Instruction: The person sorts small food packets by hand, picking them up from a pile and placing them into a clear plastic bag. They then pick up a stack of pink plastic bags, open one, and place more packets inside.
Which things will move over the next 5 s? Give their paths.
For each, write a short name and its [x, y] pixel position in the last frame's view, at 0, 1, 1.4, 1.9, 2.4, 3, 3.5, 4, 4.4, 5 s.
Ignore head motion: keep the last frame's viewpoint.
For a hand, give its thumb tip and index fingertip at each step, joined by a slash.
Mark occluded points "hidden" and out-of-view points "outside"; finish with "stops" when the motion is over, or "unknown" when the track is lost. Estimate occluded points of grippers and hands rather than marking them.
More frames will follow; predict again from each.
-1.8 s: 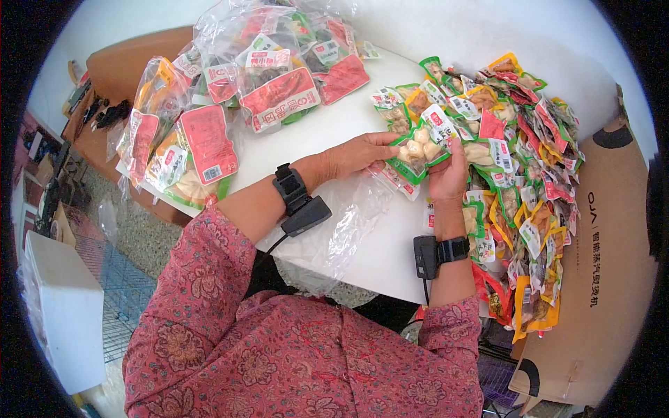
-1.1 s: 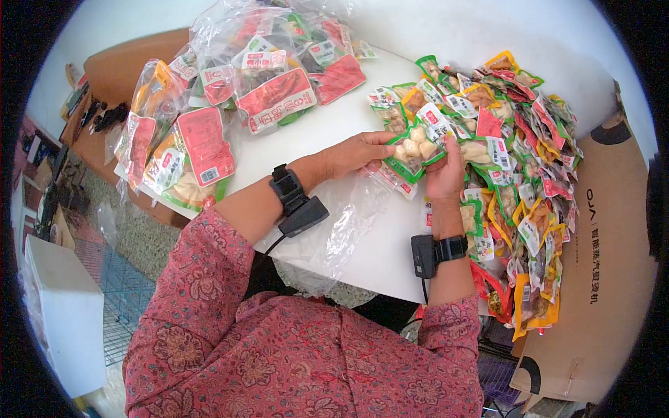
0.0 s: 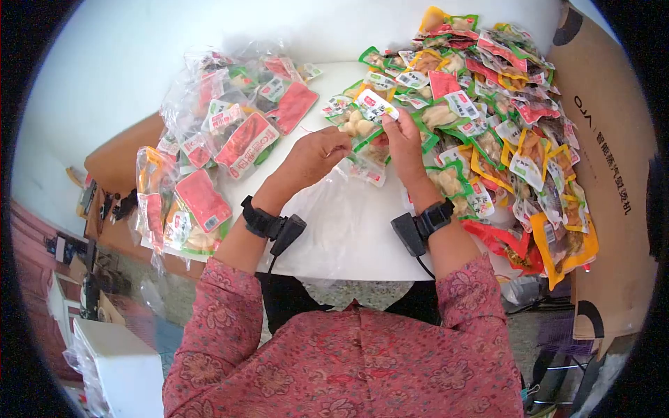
small green packet of round white snacks: [364, 119] [337, 201] [334, 201] [325, 206] [292, 195] [327, 199] [339, 201] stops
large green packet of pale chicken wing tips: [445, 113] [445, 113] [440, 113] [417, 105] [430, 115] [431, 104] [353, 144] [349, 142] [338, 138] [345, 136]
clear plastic zip bag: [329, 214] [328, 215] [318, 218] [306, 228] [307, 212] [328, 225] [340, 223] [339, 227] [337, 222] [335, 219]
left hand: [344, 152]/[344, 149] [353, 137]/[348, 133] [336, 151]/[330, 153] [328, 144]/[325, 151] [284, 123]/[292, 134] [343, 134]/[346, 137] [335, 121]/[343, 125] [329, 124]/[339, 126] [312, 117]/[333, 120] [322, 118]/[337, 120]
right hand: [384, 116]/[380, 113] [382, 120]/[381, 114] [446, 113]/[466, 94] [445, 108]/[447, 99] [456, 101]/[461, 91] [456, 94]/[452, 89] [364, 130]/[364, 125] [364, 132]/[366, 132] [350, 148]/[356, 119] [351, 139]/[352, 122]

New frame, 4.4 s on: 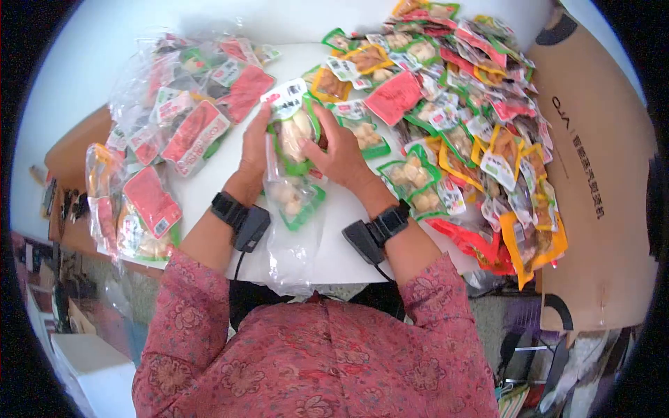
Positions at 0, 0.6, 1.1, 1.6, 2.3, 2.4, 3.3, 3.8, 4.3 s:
large green packet of pale chicken wing tips: [294, 127] [296, 125] [298, 127] [310, 116] [290, 113] [286, 101] [320, 133] stops
left hand: [265, 105]/[288, 108] [276, 106]/[293, 108] [283, 115]/[293, 109] [308, 131]/[316, 116] [292, 115]/[301, 107] [292, 116]/[304, 115] [307, 125]/[323, 133] [321, 145]/[330, 140] [314, 134]/[325, 135]
right hand: [306, 141]/[315, 107] [307, 131]/[309, 111] [314, 131]/[310, 109] [330, 121]/[324, 106] [307, 137]/[305, 106] [306, 135]/[303, 110] [344, 108]/[334, 105] [343, 111]/[335, 109] [340, 110]/[334, 116]

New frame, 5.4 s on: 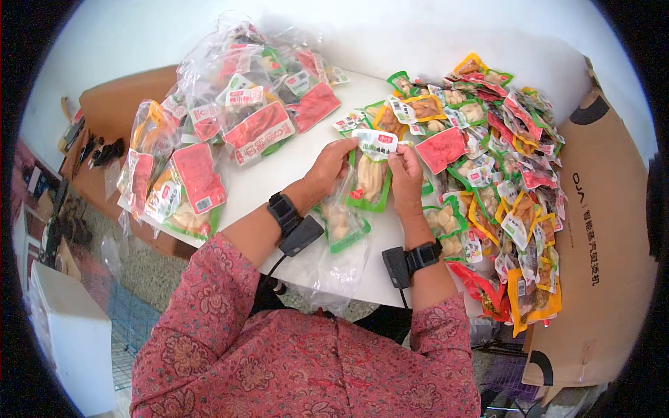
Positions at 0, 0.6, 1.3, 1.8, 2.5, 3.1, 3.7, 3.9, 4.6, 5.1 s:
large green packet of pale chicken wing tips: [371, 169] [371, 166] [382, 146] [384, 146] hidden hidden [382, 151] [379, 182] [383, 163] [377, 153]
left hand: [354, 138]/[354, 150] [349, 136]/[351, 146] [379, 164]/[386, 158] [377, 169]/[387, 166] [366, 183]/[374, 172] [371, 168]/[372, 178] [379, 171]/[389, 164] [368, 178]/[370, 181] [374, 166]/[375, 177] [373, 152]/[378, 161]
right hand: [391, 155]/[388, 148] [388, 157]/[385, 151] [401, 153]/[400, 147] [403, 154]/[401, 150] [399, 156]/[397, 156] [398, 154]/[397, 157] [398, 154]/[396, 148] [400, 156]/[399, 159] [401, 153]/[398, 153] [393, 155]/[392, 159]

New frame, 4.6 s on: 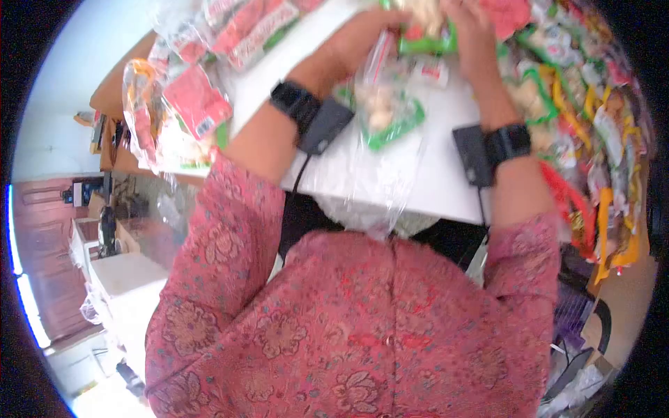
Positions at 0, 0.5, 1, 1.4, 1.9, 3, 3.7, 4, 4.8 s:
small green packet of round white snacks: [385, 113] [382, 109] [382, 111] [372, 100] [381, 103] [386, 92] hidden hidden [390, 103]
large green packet of pale chicken wing tips: [423, 18] [410, 4] [422, 28] [455, 3] [409, 25] [370, 138] [384, 143] [380, 146] [369, 148]
yellow packet of brown chicken wing tips: hidden hidden outside outside outside outside outside outside [408, 15]
clear plastic zip bag: [376, 141] [375, 135] [372, 138] [375, 119] [380, 121] [384, 100] [392, 103] [385, 102] [377, 129]
left hand: [410, 21]/[416, 37] outside/[415, 15] [407, 9]/[418, 20] outside [419, 1]/outside [377, 7]/[379, 13] [384, 21]/[384, 21] [369, 1]/[383, 4] outside/[397, 9]
right hand: [446, 3]/[442, 5] [435, 5]/[435, 11] [439, 1]/outside [486, 4]/outside [440, 5]/outside [451, 11]/[449, 3] outside outside outside

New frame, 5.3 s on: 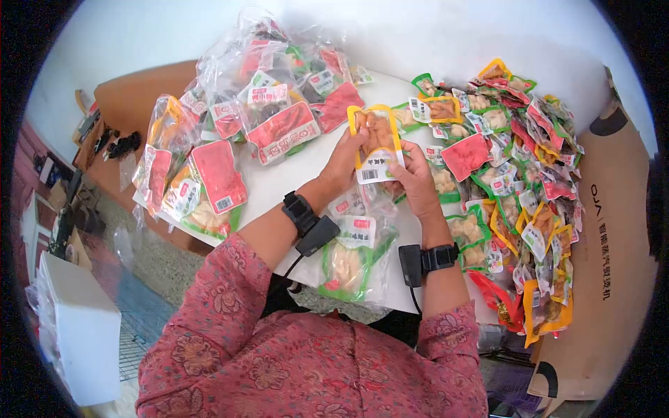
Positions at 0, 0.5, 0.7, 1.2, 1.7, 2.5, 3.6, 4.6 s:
yellow packet of brown chicken wing tips: [376, 142] [404, 161] [405, 132] [398, 172] [400, 174] [400, 173] [399, 174] [388, 151]
left hand: [369, 131]/[375, 124] [384, 149]/[397, 161] [381, 142]/[393, 152] [390, 158]/[397, 157] [387, 157]/[395, 161] [391, 157]/[401, 154] [390, 158]/[402, 154] [373, 140]/[383, 137]
right hand: [396, 160]/[393, 148] [443, 149]/[439, 145] [442, 149]/[433, 141] [415, 158]/[408, 157] [423, 152]/[407, 153] [424, 151]/[410, 153] [424, 152]/[409, 152] [410, 161]/[408, 145]

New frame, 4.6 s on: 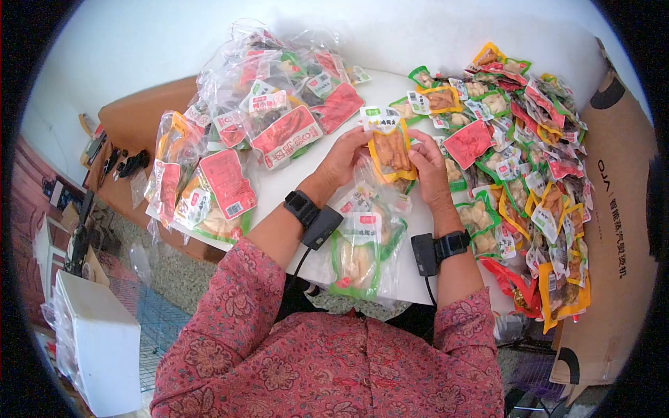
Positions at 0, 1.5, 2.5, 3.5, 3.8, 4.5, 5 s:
yellow packet of brown chicken wing tips: [389, 144] [394, 147] [395, 153] [421, 142] [381, 176] [343, 199] [347, 203]
clear plastic zip bag: [365, 238] [367, 239] [367, 241] [369, 235] [367, 226] stops
left hand: [372, 135]/[382, 132] [370, 129]/[379, 137] [369, 130]/[384, 139] [383, 154]/[383, 150] [382, 154]/[378, 152] [377, 145]/[371, 146] [377, 147]/[373, 147]
right hand: [411, 152]/[408, 137] [424, 142]/[416, 144] [415, 144]/[412, 149] [434, 140]/[436, 135] [411, 145]/[404, 147] [377, 175]/[370, 170] [381, 170]/[373, 168]

